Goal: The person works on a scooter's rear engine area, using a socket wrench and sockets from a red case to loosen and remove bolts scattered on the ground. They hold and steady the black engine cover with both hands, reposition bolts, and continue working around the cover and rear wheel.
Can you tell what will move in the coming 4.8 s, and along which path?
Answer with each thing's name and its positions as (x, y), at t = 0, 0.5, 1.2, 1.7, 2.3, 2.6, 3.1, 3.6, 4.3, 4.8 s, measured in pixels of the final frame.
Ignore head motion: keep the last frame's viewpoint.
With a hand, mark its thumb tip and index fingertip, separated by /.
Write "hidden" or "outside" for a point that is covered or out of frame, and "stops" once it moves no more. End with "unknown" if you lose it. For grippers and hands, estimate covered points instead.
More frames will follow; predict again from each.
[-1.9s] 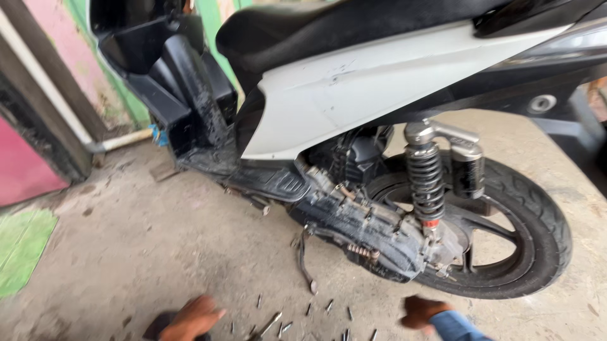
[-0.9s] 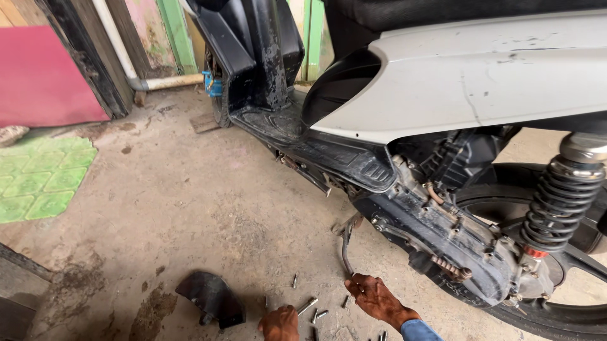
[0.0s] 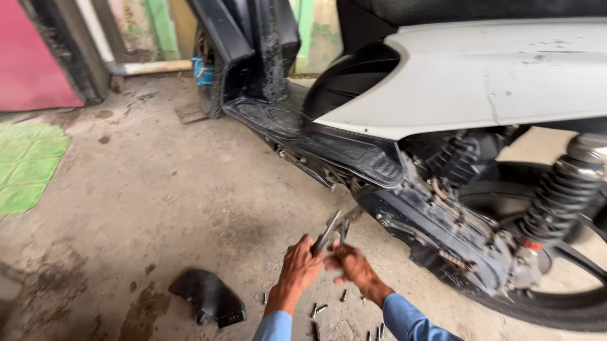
black-handled socket driver: (322, 239) (324, 212) (319, 218) (316, 213) (315, 215) (314, 212) (314, 215) (316, 214) (320, 213) (322, 216)
left hand: (324, 244)/(315, 245) (320, 227)/(314, 216) (317, 234)/(307, 222) (303, 214)/(308, 225) (314, 211)/(303, 222) (306, 213)/(310, 226) (314, 219)/(304, 222) (301, 209)/(308, 223) (312, 218)/(312, 225) (322, 218)/(318, 221)
right hand: (337, 247)/(327, 249) (330, 206)/(319, 207) (330, 210)/(321, 209) (325, 201)/(310, 208) (320, 206)/(318, 215) (321, 202)/(308, 218) (321, 205)/(316, 215) (327, 205)/(314, 208) (327, 201)/(319, 209) (329, 202)/(320, 210)

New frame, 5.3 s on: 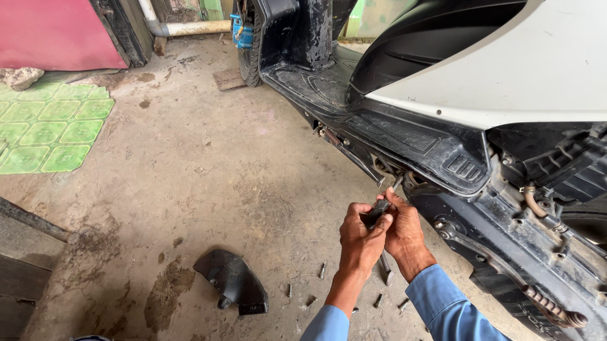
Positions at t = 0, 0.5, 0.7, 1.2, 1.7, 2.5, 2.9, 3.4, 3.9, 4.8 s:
black-handled socket driver: (381, 205) (383, 203) (383, 202) (384, 207) (387, 230) (400, 295) (402, 299) (399, 291) (403, 291) (408, 296)
left hand: (388, 211)/(372, 207) (370, 202)/(374, 212) (383, 207)/(375, 211) (373, 202)/(384, 222) (373, 219)/(367, 224) (391, 175)/(386, 180) (391, 170)/(385, 186) (393, 174)/(395, 169) (392, 173)/(391, 171) (382, 173)/(382, 171)
right hand: (391, 187)/(385, 193) (394, 190)/(386, 191) (392, 186)/(384, 197) (390, 186)/(384, 203) (388, 211)/(378, 213) (387, 273)/(387, 284) (389, 273)/(387, 282) (388, 269)/(385, 279) (390, 269)/(389, 280) (395, 273)/(394, 283)

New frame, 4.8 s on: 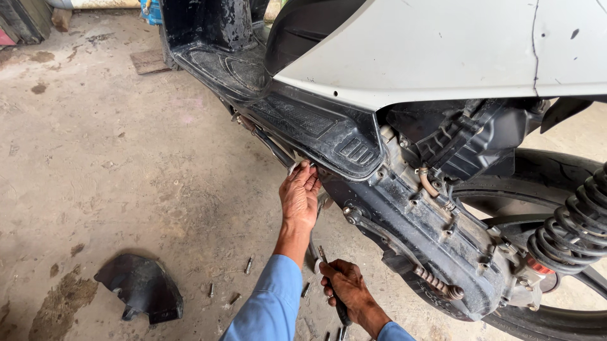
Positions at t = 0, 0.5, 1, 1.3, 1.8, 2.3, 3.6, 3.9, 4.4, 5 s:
black-handled socket driver: (333, 286) (325, 278) (318, 277) (327, 272) (341, 281) (344, 249) (356, 237) (356, 240) (363, 241) (358, 242)
cover bolt with metal clip: (311, 165) (304, 190) (294, 208) (297, 205) (308, 173) (305, 198) (299, 235) (316, 228) (338, 217) (320, 229)
left hand: (303, 162)/(304, 161) (298, 193)/(297, 188) (286, 209)/(289, 204) (294, 203)/(295, 198) (308, 171)/(306, 166) (304, 198)/(303, 193) (296, 231)/(296, 232) (314, 226)/(315, 225) (334, 215)/(334, 212) (321, 226)/(321, 226)
right hand: (320, 264)/(320, 274) (313, 257)/(313, 267) (304, 253)/(304, 261) (312, 254)/(312, 261) (327, 261)/(328, 269) (334, 244)/(357, 216) (351, 239)/(370, 206) (350, 238)/(366, 207) stops

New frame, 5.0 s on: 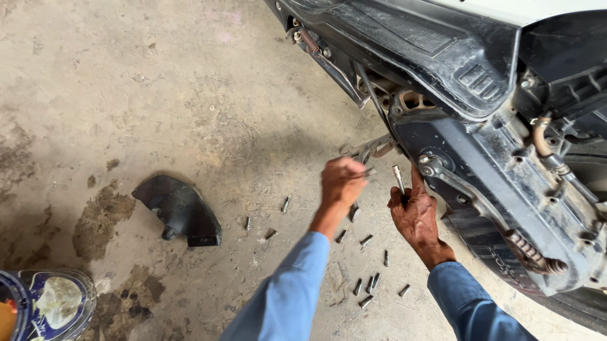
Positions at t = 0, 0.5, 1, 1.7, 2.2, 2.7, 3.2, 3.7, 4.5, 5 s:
black-handled socket driver: (403, 192) (381, 208) (384, 232) (410, 232) (416, 227) (415, 221) (419, 216) (409, 218) (418, 223) (412, 226)
cover bolt with metal clip: (366, 173) (292, 217) (294, 224) (301, 240) stops
left hand: (366, 171)/(366, 171) (293, 208)/(293, 208) (328, 207)/(314, 214) (407, 223)/(386, 236) (425, 254)/(391, 236) (398, 257)/(405, 220) (389, 255)/(419, 237) (407, 233)/(388, 234) (415, 241)/(398, 248) (420, 248)/(399, 244)
right hand: (396, 190)/(416, 159) (374, 212)/(382, 198) (384, 211)/(375, 213) (423, 208)/(411, 209) (433, 205)/(417, 201) (435, 200)/(417, 197) (434, 202)/(420, 200) stops

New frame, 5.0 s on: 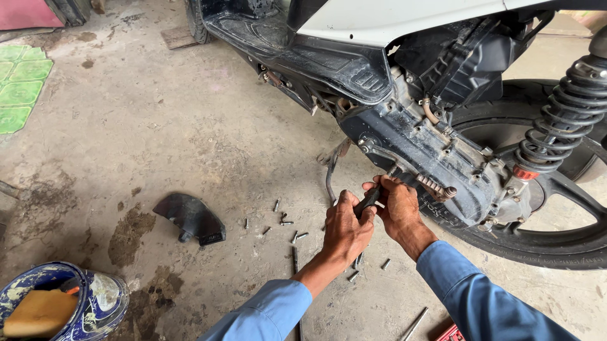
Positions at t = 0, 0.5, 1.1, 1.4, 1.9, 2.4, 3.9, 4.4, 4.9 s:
black-handled socket driver: (370, 196) (369, 193) (374, 193) (372, 196) (370, 194) (371, 194) (365, 197) (353, 195) (306, 224)
left hand: (374, 207)/(359, 209) (366, 212)/(356, 194) (369, 193)/(364, 214) (377, 205)/(364, 209) (378, 202)/(362, 200) (382, 204)/(365, 202) (364, 202)/(358, 212) (353, 196)/(348, 208) (313, 222)/(302, 228)
right hand: (386, 177)/(377, 180) (381, 171)/(378, 179) (384, 178)/(376, 181) (380, 176)/(379, 183) (379, 174)/(379, 183) (381, 174)/(380, 182) (379, 176)/(378, 187) (393, 167)/(384, 172) (390, 176)/(381, 179)

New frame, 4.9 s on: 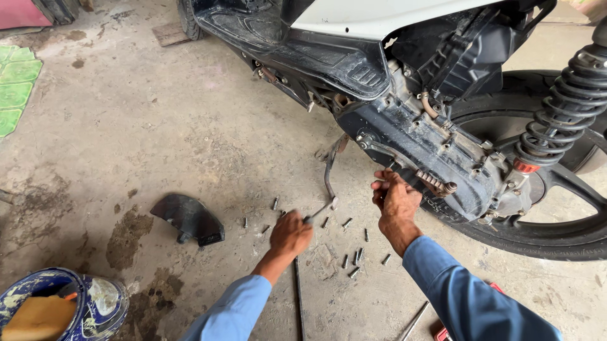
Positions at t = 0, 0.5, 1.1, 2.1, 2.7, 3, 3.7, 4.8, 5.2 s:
black-handled socket driver: (305, 221) (276, 263) (265, 275) (261, 277) hidden hidden hidden hidden hidden
long silver cover bolt: (392, 169) (390, 164) (387, 170) (316, 241) hidden hidden hidden hidden hidden
left hand: (313, 219)/(301, 225) (276, 264)/(271, 261) (262, 278)/(264, 272) (258, 288)/(257, 279) (359, 150)/(346, 158) (368, 133)/(356, 141) (391, 127)/(362, 128) (388, 138)/(367, 134) (374, 137)/(359, 145)
right hand: (389, 171)/(380, 174) (391, 165)/(381, 166) (379, 182)/(369, 181) (322, 253)/(329, 254) (469, 215)/(467, 222) (471, 207)/(466, 192) (414, 202)/(422, 218) (412, 229)/(415, 224) (471, 239)/(462, 235)

